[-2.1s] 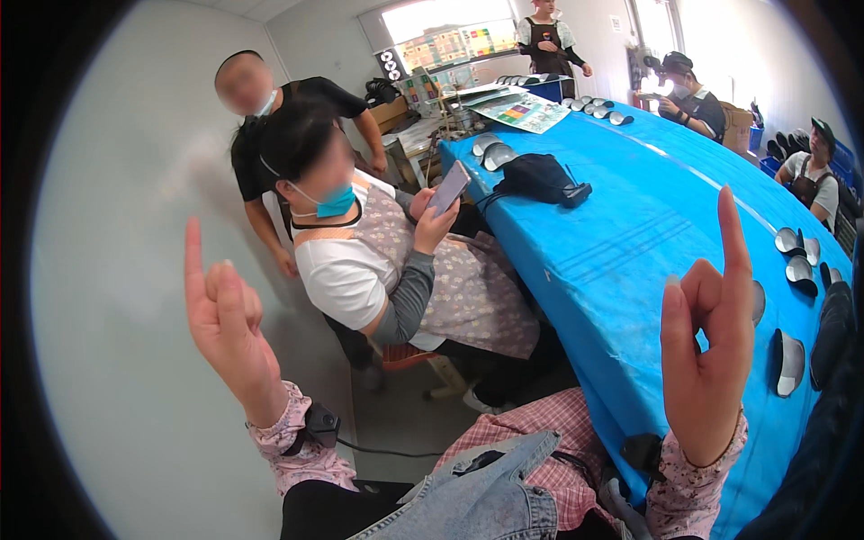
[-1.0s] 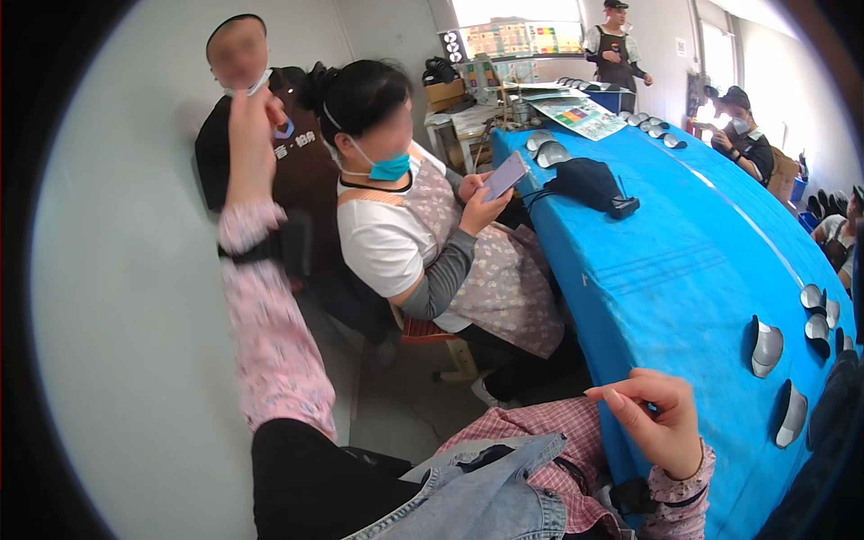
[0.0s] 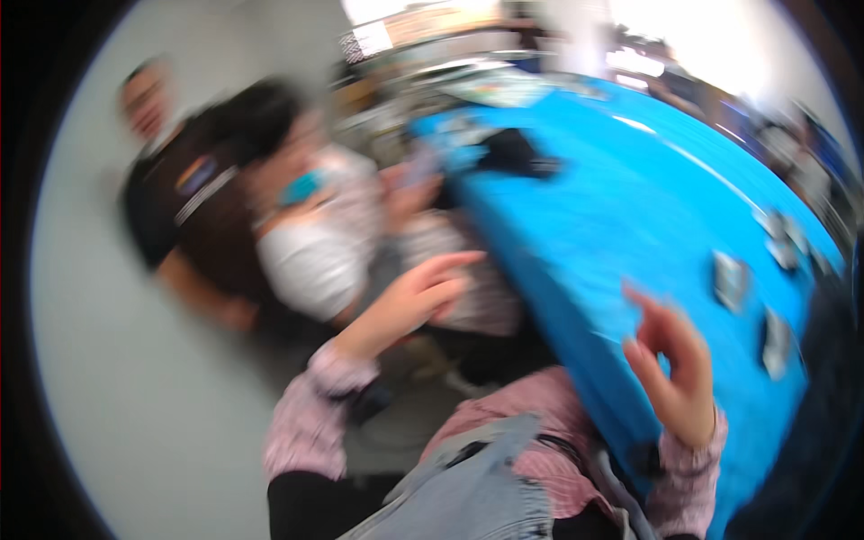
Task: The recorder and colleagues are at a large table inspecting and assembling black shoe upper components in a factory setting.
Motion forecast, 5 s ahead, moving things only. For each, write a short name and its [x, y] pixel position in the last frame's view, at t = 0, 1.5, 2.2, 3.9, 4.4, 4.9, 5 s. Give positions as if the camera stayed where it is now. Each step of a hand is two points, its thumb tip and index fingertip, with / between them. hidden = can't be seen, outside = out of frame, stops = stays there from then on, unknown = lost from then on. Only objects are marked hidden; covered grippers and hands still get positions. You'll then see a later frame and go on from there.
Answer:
left hand: [458, 287]/[470, 261] [614, 395]/[628, 380] [671, 280]/[689, 265] [657, 413]/[671, 405] [691, 469]/[710, 465] [683, 467]/[708, 458] [687, 455]/[708, 448]

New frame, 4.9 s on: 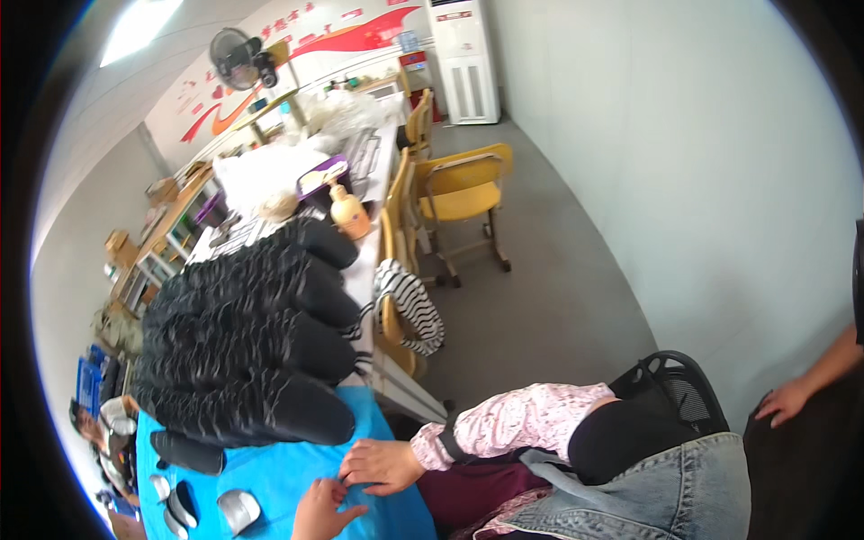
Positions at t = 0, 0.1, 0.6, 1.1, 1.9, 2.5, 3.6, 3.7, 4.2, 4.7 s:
left hand: [368, 514]/[341, 500] [360, 522]/[337, 509] [363, 509]/[345, 497] [346, 514]/[332, 506] outside outside outside stops
right hand: [369, 493]/[349, 486] [363, 497]/[344, 487] [363, 493]/[345, 481] [365, 494]/[346, 484] [364, 493]/[338, 479] [369, 496]/[340, 482] [361, 486]/[333, 478] [361, 486]/[333, 478] unknown

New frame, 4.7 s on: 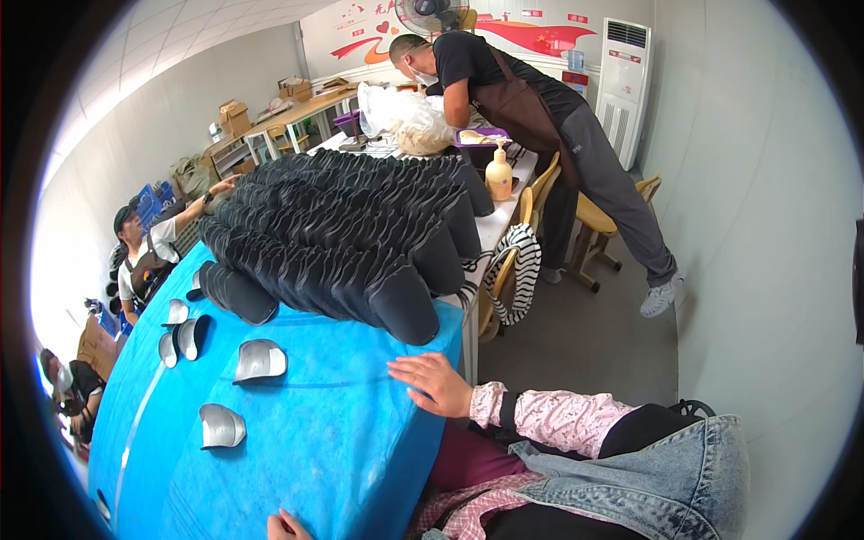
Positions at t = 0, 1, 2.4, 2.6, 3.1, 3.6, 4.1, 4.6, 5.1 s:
yellow banana: hidden [488, 62] [488, 62] [488, 62] [488, 62] [562, 253] [571, 248] [535, 284] outside
left hand: [285, 514]/[288, 524] [284, 511]/[288, 520] outside outside outside outside outside outside [344, 515]/[343, 479]

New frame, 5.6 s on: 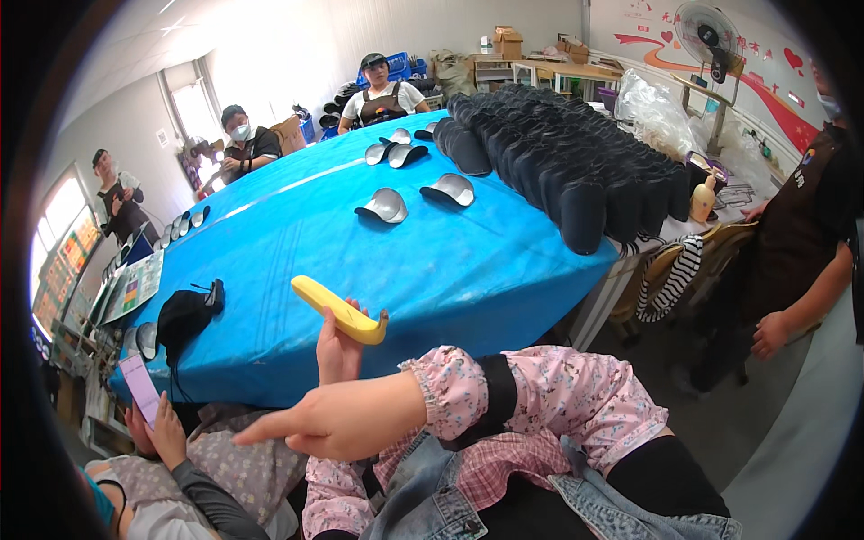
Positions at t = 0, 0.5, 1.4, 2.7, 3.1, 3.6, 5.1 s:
yellow banana: [337, 309] [313, 324] [175, 396] [151, 406] [151, 406] hidden hidden
left hand: [321, 306]/[341, 298] [301, 322]/[314, 312] [165, 388]/[169, 380] [222, 349]/[219, 333] [370, 278]/[378, 264] [327, 269]/[330, 256] [205, 364]/[204, 359]
right hand: [299, 445]/[252, 440] [523, 259]/[442, 300] [432, 396]/[414, 407] [429, 396]/[415, 407] [542, 283]/[460, 294] [695, 210]/[646, 187] [491, 294]/[495, 285]

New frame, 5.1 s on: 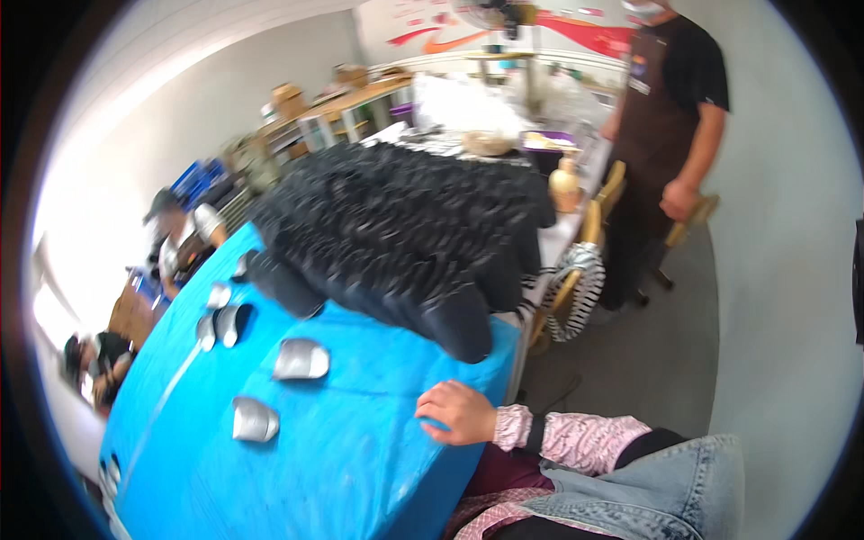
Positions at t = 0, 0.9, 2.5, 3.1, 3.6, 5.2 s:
left hand: outside [364, 427]/[366, 413] unknown
right hand: [431, 424]/[429, 413] [438, 404]/[445, 402] [427, 410]/[442, 409] [460, 371]/[425, 356] outside [536, 155]/[516, 148]

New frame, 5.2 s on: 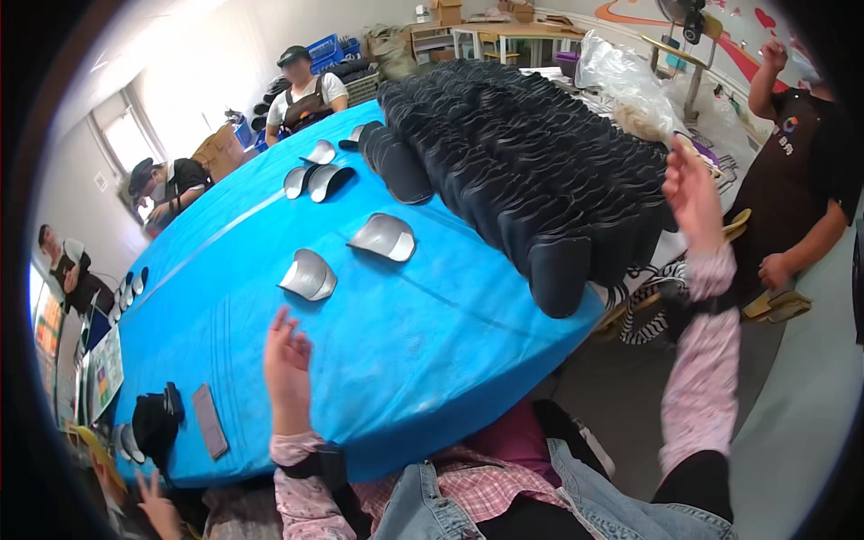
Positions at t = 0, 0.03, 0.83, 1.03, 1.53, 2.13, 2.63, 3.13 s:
left hand: [283, 325]/[283, 306] [300, 332]/[299, 313] [336, 395]/[322, 377] [345, 380]/[333, 360] [339, 400]/[320, 374] [345, 416]/[329, 391] [341, 425]/[329, 404] outside
right hand: [689, 153]/[672, 138] [690, 139]/[681, 122] [684, 69]/[688, 66] [690, 73]/[685, 56] [782, 315]/[646, 443] outside outside [370, 394]/[361, 377]

